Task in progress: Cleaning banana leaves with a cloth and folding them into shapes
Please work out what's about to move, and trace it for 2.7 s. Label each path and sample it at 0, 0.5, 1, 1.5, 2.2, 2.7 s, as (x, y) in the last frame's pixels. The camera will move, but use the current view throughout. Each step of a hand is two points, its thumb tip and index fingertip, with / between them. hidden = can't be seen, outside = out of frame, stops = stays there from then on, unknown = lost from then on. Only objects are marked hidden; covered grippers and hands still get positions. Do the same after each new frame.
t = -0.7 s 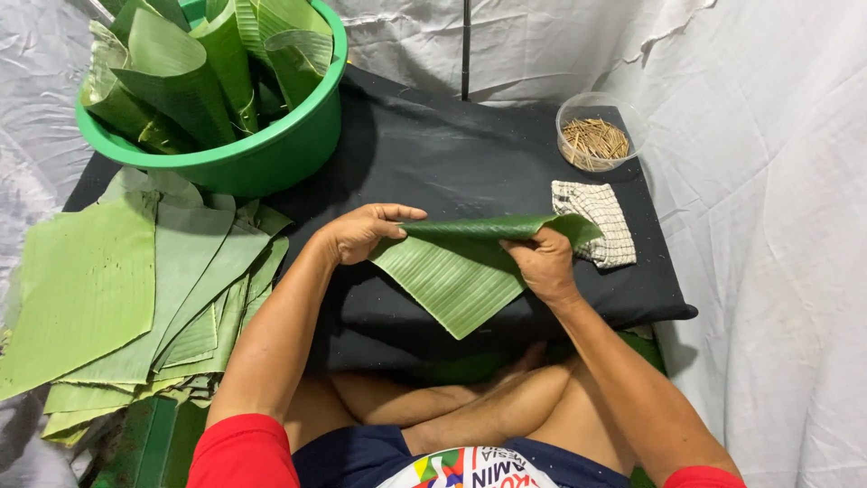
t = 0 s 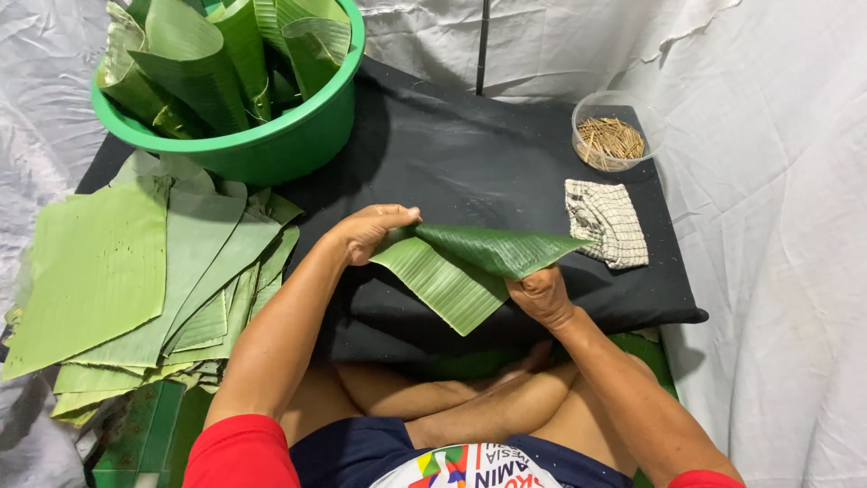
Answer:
green banana leaf piece: (471, 267) (470, 248) (469, 257) (462, 268) (496, 260) (479, 192)
left hand: (416, 215)/(417, 217) (415, 225)/(414, 210) (412, 236)/(413, 209) (414, 246)/(430, 239) (457, 282)/(473, 251) (477, 237)/(467, 204)
right hand: (508, 264)/(506, 267) (546, 238)/(536, 234) (494, 254)/(502, 251) (518, 259)/(526, 252) (538, 241)/(529, 210) (501, 234)/(502, 222)

